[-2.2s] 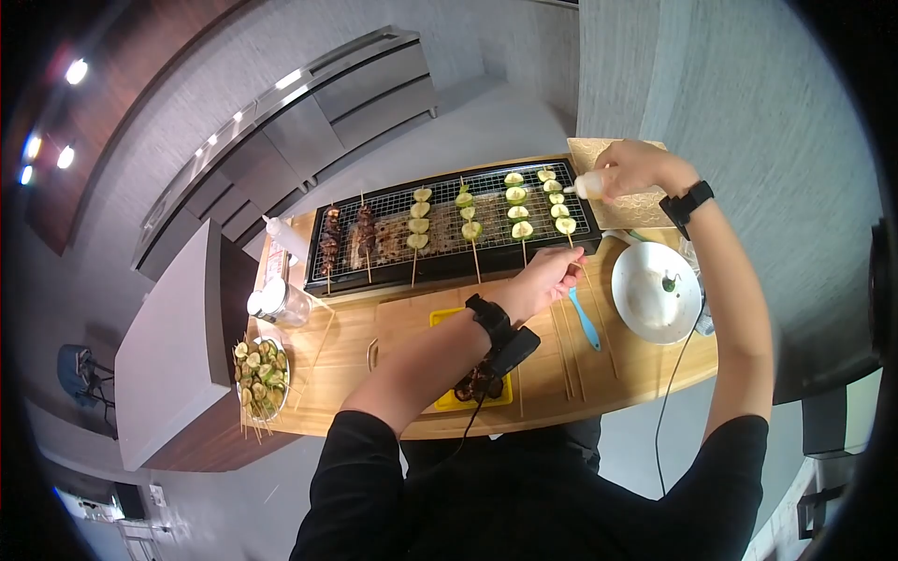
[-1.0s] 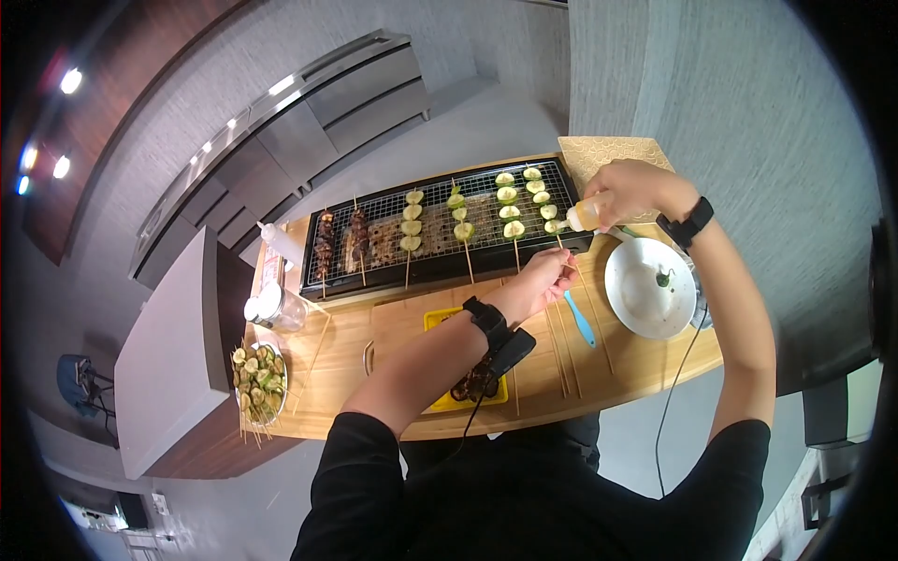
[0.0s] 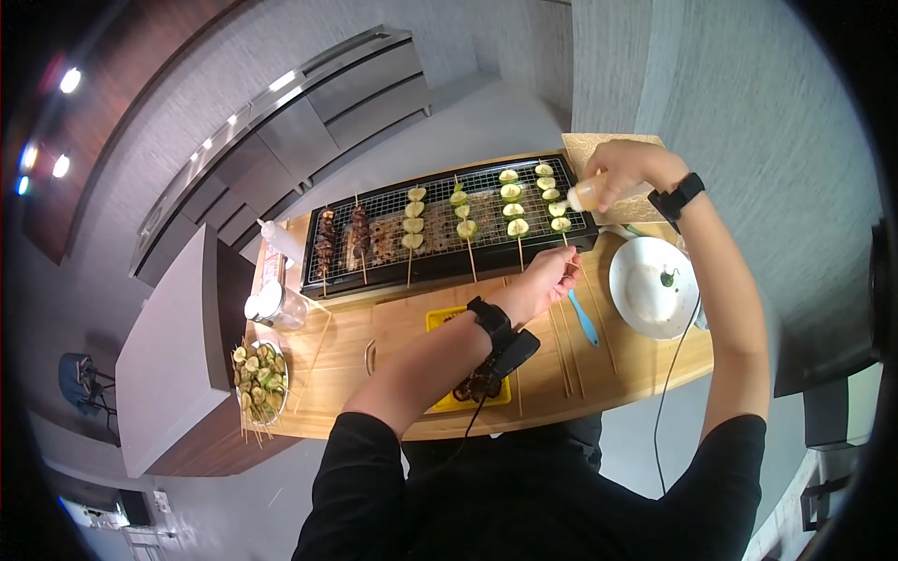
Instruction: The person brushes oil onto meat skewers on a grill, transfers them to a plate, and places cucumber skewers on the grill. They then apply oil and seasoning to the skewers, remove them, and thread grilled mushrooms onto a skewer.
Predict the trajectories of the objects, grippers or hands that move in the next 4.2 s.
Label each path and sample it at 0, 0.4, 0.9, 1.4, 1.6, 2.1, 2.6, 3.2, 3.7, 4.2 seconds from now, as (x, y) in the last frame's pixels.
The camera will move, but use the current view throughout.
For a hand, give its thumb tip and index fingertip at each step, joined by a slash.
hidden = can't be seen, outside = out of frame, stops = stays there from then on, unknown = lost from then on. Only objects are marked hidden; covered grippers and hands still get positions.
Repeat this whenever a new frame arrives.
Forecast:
oil squeeze bottle: (591, 194) (591, 189) (555, 208) (407, 305) (310, 305) (256, 240) (272, 251) (272, 259) stops
left hand: (572, 248)/(577, 262) (582, 256)/(584, 267) (556, 306)/(564, 294) (409, 347)/(387, 305) (332, 330)/(318, 312) (275, 247)/(262, 243) (288, 259)/(275, 254) (276, 267)/(253, 259) (362, 269)/(367, 270) (389, 276)/(383, 302)
right hand: (607, 207)/(596, 182) (607, 205)/(597, 180) (547, 226)/(542, 190) (406, 339)/(383, 290) (421, 334)/(399, 292) (490, 336)/(477, 316) (508, 332)/(498, 315) (521, 337)/(512, 322) (544, 327)/(538, 314) (532, 326)/(529, 314)

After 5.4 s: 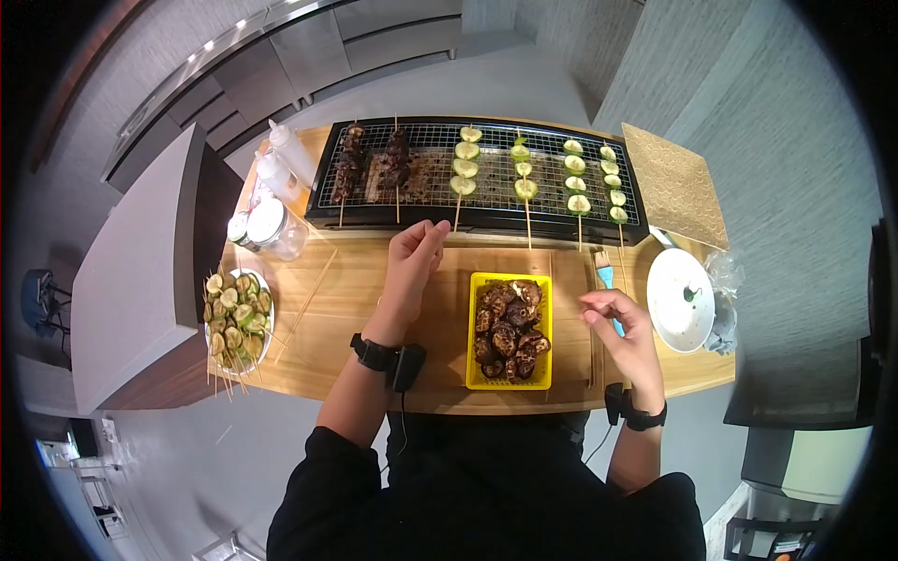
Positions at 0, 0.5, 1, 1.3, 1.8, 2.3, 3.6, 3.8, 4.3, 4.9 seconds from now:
blue basting brush: (606, 279) (606, 279) (606, 279) (606, 279) (606, 279) (612, 285) (570, 203) (425, 153) (330, 173) (315, 184)
left hand: (444, 223)/(430, 253) (445, 223)/(431, 252) (446, 223)/(432, 252) (446, 223)/(431, 252) (448, 225)/(437, 257) (460, 234)/(453, 268) (317, 208)/(325, 238) (316, 210)/(325, 240) (338, 210)/(346, 236) (343, 212)/(352, 234)

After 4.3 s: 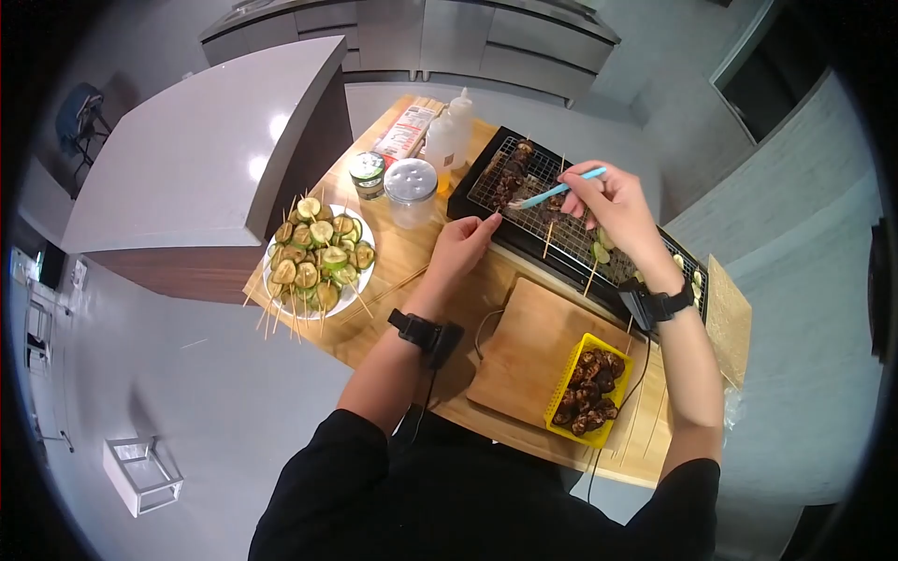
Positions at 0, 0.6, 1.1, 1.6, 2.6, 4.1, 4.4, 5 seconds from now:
blue basting brush: (550, 192) (529, 192) (539, 180) (547, 165) (555, 130) (558, 138) (544, 154) (554, 140)
right hand: (571, 178)/(563, 178) (548, 182)/(543, 180) (557, 176)/(551, 174) (562, 162)/(556, 161) (565, 123)/(561, 127) (571, 126)/(565, 132) (564, 145)/(556, 148) (567, 135)/(560, 135)

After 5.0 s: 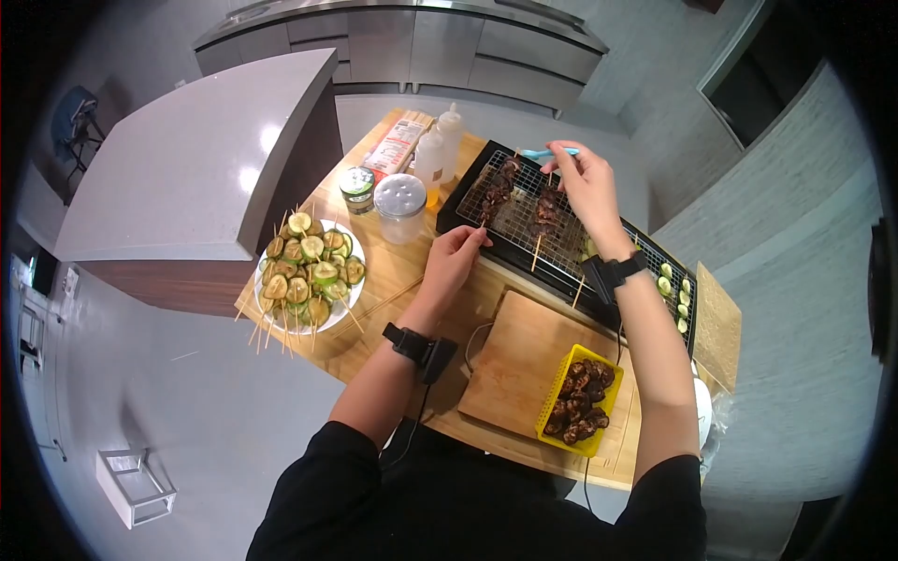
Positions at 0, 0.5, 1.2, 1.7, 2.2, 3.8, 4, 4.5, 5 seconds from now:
blue basting brush: (542, 154) (525, 210) (520, 197) (518, 200) (531, 180) (527, 161) (531, 159) (531, 155) (525, 179)
right hand: (555, 149)/(548, 150) (544, 179)/(534, 188) (536, 194)/(533, 188) (539, 189)/(536, 189) (540, 174)/(540, 176) (540, 157)/(537, 159) (541, 153)/(538, 157) (541, 146)/(539, 151) (537, 168)/(536, 171)

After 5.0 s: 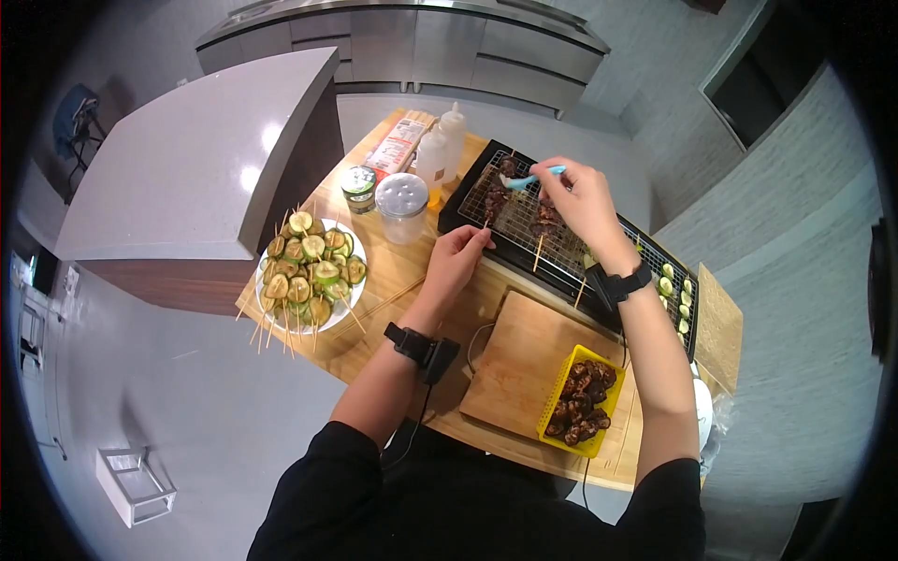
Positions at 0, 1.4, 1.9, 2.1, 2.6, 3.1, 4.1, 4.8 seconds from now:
blue basting brush: (528, 180) (515, 211) (540, 201) (524, 216) (527, 208) (529, 209) (549, 203) (556, 202)
right hand: (540, 168)/(539, 171) (532, 207)/(531, 204) (558, 194)/(552, 196) (547, 206)/(540, 206) (545, 207)/(543, 204) (548, 212)/(545, 207) (565, 202)/(565, 199) (573, 203)/(573, 199)

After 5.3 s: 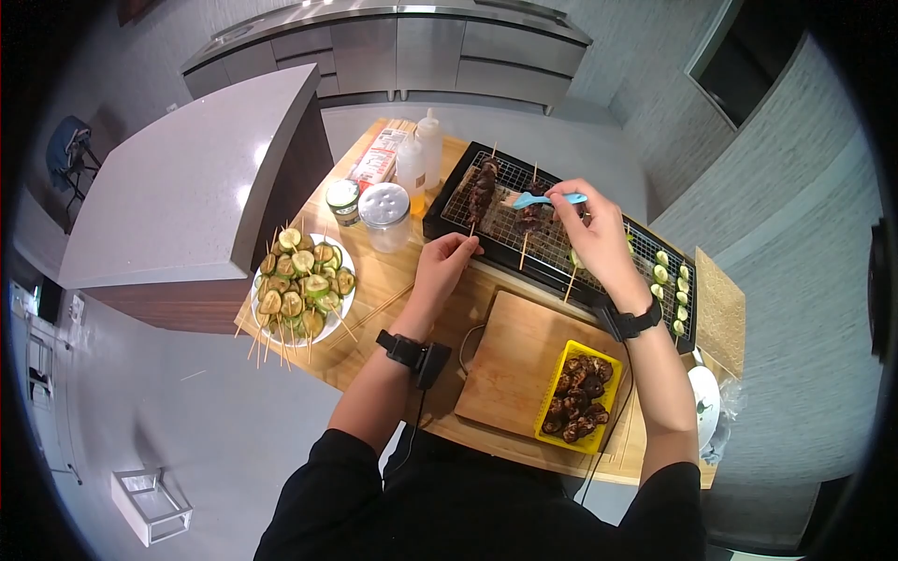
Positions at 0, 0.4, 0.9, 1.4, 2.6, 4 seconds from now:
blue basting brush: (537, 199) (522, 192) (501, 191) (535, 195) (497, 215) (508, 151)
right hand: (555, 199)/(554, 195) (539, 197)/(538, 190) (515, 195)/(517, 189) (556, 195)/(552, 189) (511, 217)/(511, 210) (517, 142)/(518, 146)

